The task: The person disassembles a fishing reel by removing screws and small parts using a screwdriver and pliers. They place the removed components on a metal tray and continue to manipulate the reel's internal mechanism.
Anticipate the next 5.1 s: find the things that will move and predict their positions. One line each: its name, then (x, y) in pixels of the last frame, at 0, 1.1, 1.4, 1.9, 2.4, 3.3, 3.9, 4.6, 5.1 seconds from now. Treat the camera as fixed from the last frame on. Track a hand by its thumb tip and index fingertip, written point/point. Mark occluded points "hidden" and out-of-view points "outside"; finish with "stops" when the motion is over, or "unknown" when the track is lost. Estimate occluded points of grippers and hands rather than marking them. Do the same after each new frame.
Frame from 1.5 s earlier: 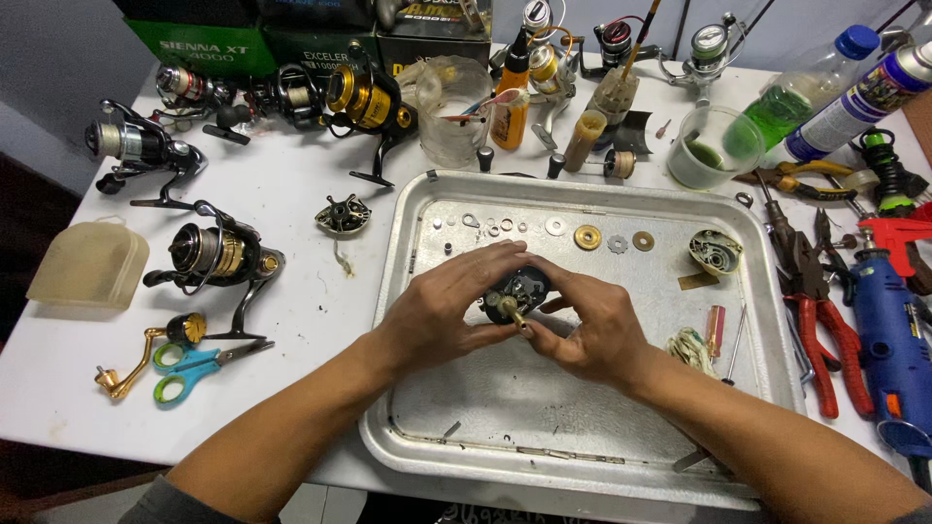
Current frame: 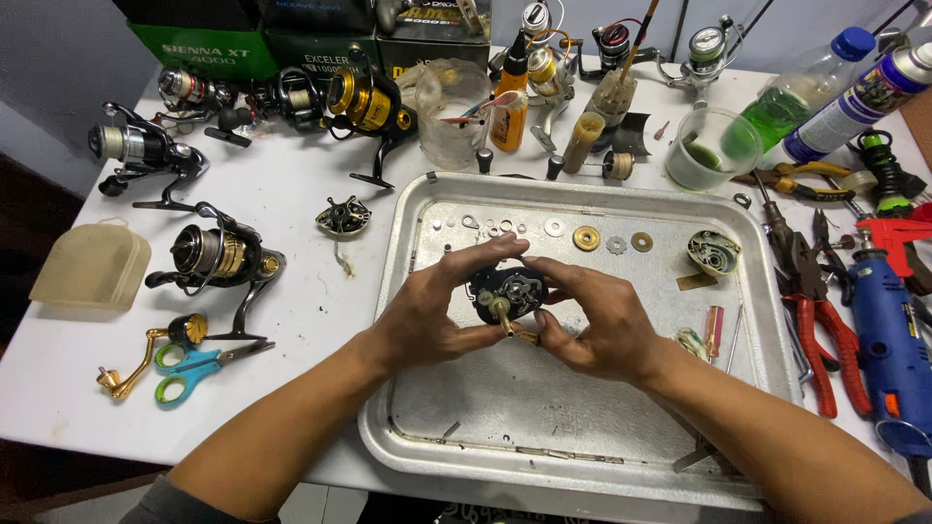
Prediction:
black baitcasting reel body with brass shaft: (508, 294) (509, 307) (521, 307) (525, 312) (522, 314) (530, 312) (527, 297) (511, 296) (509, 297)
left hand: (520, 327)/(510, 246) (526, 348)/(525, 272) (520, 348)/(521, 271) (521, 346)/(521, 279) (519, 363)/(519, 278) (521, 332)/(533, 285) (518, 320)/(518, 265) stops
right hand: (535, 313)/(529, 260) (530, 332)/(514, 286) (527, 332)/(515, 277) (525, 338)/(502, 282) (523, 350)/(517, 318) (523, 326)/(515, 261) (535, 329)/(531, 243) (534, 318)/(525, 263) (547, 310)/(525, 267)

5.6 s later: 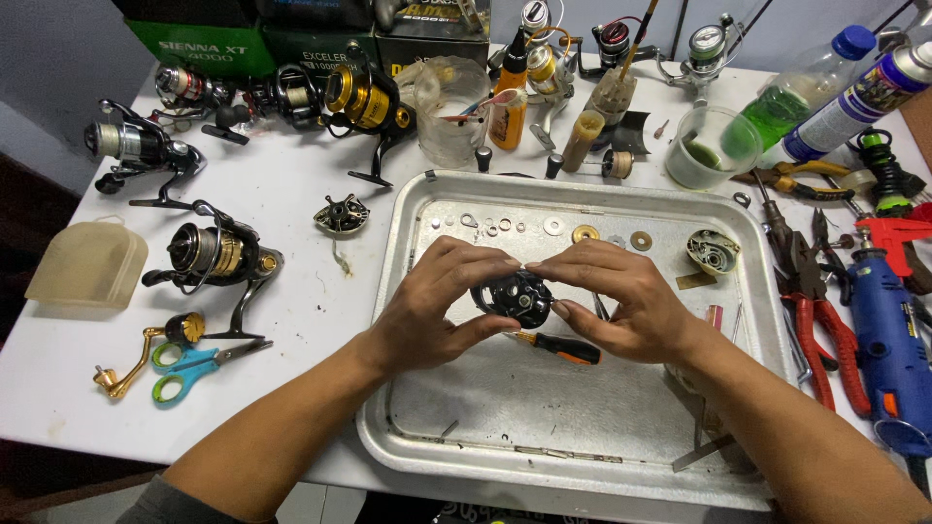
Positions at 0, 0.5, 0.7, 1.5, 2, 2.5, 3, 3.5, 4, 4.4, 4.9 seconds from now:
left hand: (520, 324)/(519, 265) (516, 315)/(524, 272) (514, 312)/(521, 270) (506, 315)/(515, 272) (510, 312)/(505, 286) (509, 304)/(503, 298) (509, 305)/(506, 300) (508, 305)/(505, 301) (505, 299)/(512, 295) (505, 300)/(504, 297) (506, 301)/(506, 303)
right hand: (552, 302)/(530, 270) (546, 301)/(553, 290) (547, 296)/(549, 291) (530, 328)/(536, 263) (526, 323)/(528, 269) (524, 325)/(522, 273) (522, 327)/(520, 277) stops

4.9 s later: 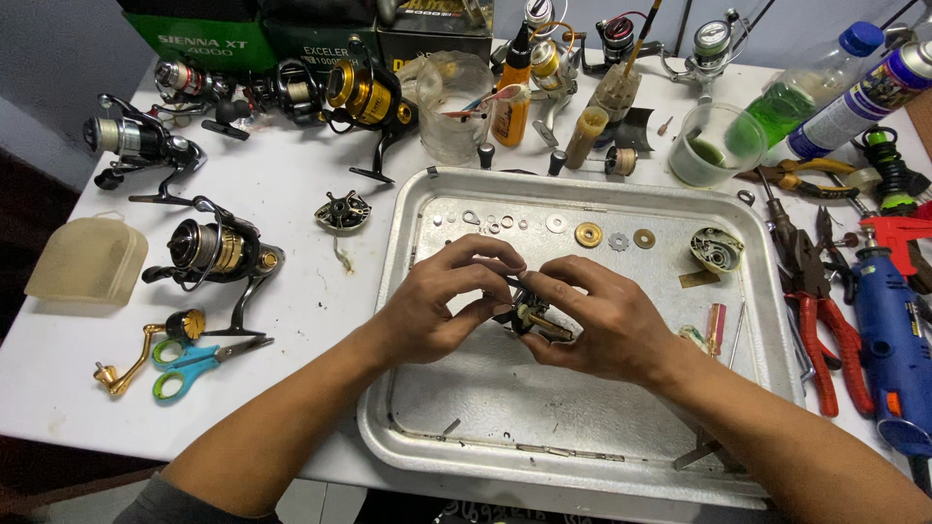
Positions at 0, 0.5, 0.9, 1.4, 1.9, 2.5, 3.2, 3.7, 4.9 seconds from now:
black baitcasting reel body with brass shaft: (521, 307) (524, 301) (521, 296) (529, 284) (528, 283) (529, 287) (518, 297) (491, 269) (492, 267)
small black pliers: (830, 247) (830, 247) (830, 247) (830, 247) (830, 247) (830, 247) (830, 247) (830, 247) (842, 224)
left hand: (511, 300)/(511, 302) (516, 317)/(530, 288) (522, 316)/(531, 268) (517, 321)/(511, 244) (515, 320)/(511, 237) (519, 324)/(514, 240) (525, 350)/(532, 257) (512, 312)/(501, 236) (501, 283)/(513, 241)
right hand: (527, 329)/(520, 278) (527, 328)/(527, 267) (533, 328)/(533, 261) (547, 315)/(541, 252) (547, 313)/(538, 250) (550, 317)/(537, 246) (555, 313)/(531, 259) (580, 242)/(564, 265) (829, 237)/(865, 246)

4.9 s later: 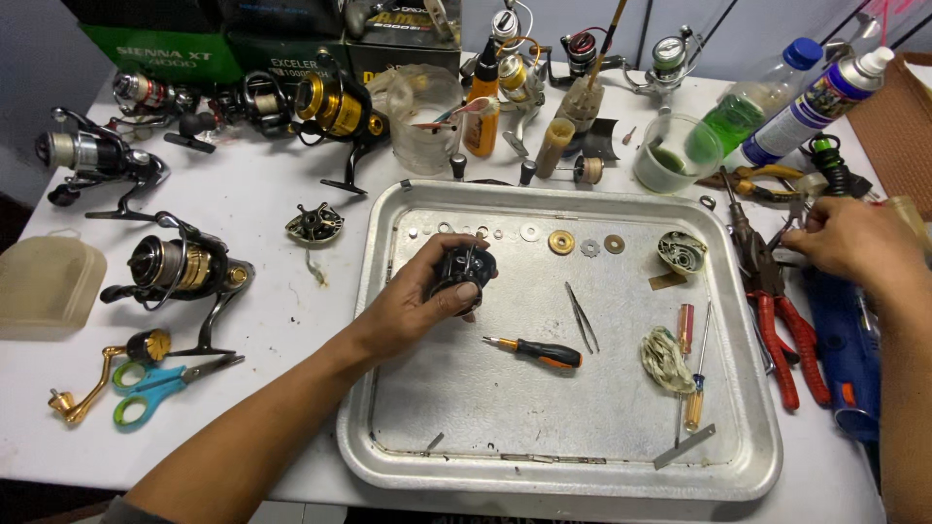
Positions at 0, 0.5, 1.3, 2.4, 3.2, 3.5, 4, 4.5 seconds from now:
black baitcasting reel body with brass shaft: (463, 275) (470, 280) (471, 297) (480, 314) (482, 319) (482, 322) stops
small black pliers: (794, 226) (843, 160) (561, 329) (523, 341) (522, 346) stops
left hand: (472, 291)/(483, 249) (482, 302)/(489, 251) (496, 333)/(484, 253) (498, 353)/(504, 275) (501, 356)/(507, 284) (501, 360)/(508, 287) (506, 366)/(513, 295) (504, 361)/(516, 295)
right hand: (784, 238)/(816, 245) (837, 177)/(854, 166) (558, 335)/(559, 308) (537, 340)/(538, 316) (529, 346)/(536, 332) (536, 347)/(537, 337) (533, 351)/(545, 331) (531, 360)/(546, 332)

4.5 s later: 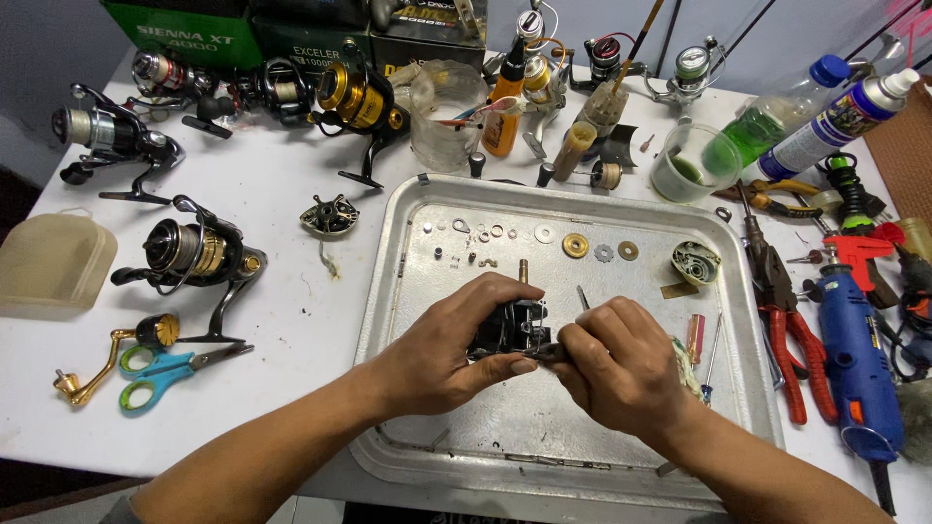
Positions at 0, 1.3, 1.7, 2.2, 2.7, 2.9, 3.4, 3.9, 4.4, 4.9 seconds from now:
black baitcasting reel body with brass shaft: (511, 327) (499, 291) (501, 292) (491, 297) (499, 305) (499, 305) (500, 309) (501, 311) (496, 309) (498, 319)
small black pliers: (550, 352) (574, 282) (570, 289) (566, 293) (553, 291) (549, 289) (544, 291) (539, 292) (543, 292) (548, 302)
left hand: (527, 364)/(539, 298) (524, 338)/(472, 210) (519, 320)/(515, 247) (527, 345)/(505, 257) (525, 346)/(510, 261) (530, 338)/(513, 249) (533, 342)/(509, 243) (533, 347)/(507, 248) (521, 345)/(506, 243) (511, 355)/(513, 246)
right hand: (552, 364)/(566, 336) (541, 305)/(533, 266) (538, 301)/(529, 265) (553, 291)/(544, 274) (552, 297)/(545, 278) (547, 295)/(543, 278) (543, 298)/(543, 282) (543, 301)/(546, 281) (546, 298)/(540, 281) (555, 309)/(547, 291)

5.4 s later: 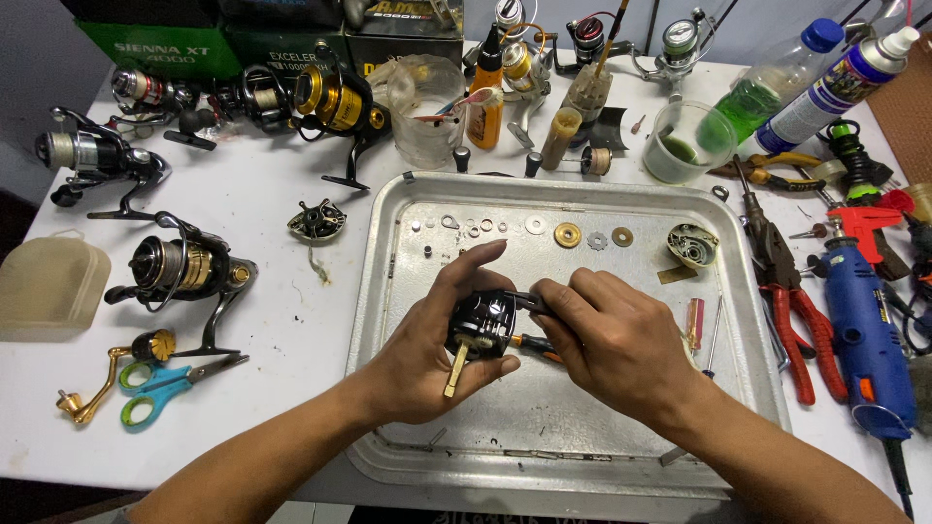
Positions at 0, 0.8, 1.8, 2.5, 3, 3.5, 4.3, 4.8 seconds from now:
black baitcasting reel body with brass shaft: (482, 322) (481, 312) (473, 319) (457, 313) (430, 317) (439, 314) (446, 320) (444, 286)
small black pliers: (533, 303) (534, 293) (615, 292) (529, 304) stops
orange and black screwdriver: (539, 345) (539, 345) (539, 345) (539, 345) (524, 341) (549, 330) (543, 339) (555, 293)
left hand: (508, 365)/(497, 245) (509, 353)/(489, 232) (458, 362)/(498, 238) (434, 332)/(482, 238) (416, 305)/(466, 242) (435, 303)/(467, 243) (447, 312)/(482, 251) (461, 265)/(450, 235)
right hand: (538, 313)/(533, 295) (538, 309)/(532, 285) (539, 319)/(534, 296) (531, 318)/(530, 302) (521, 350)/(538, 336) (531, 341)/(532, 324) (532, 342)/(521, 331) (554, 301)/(547, 284)

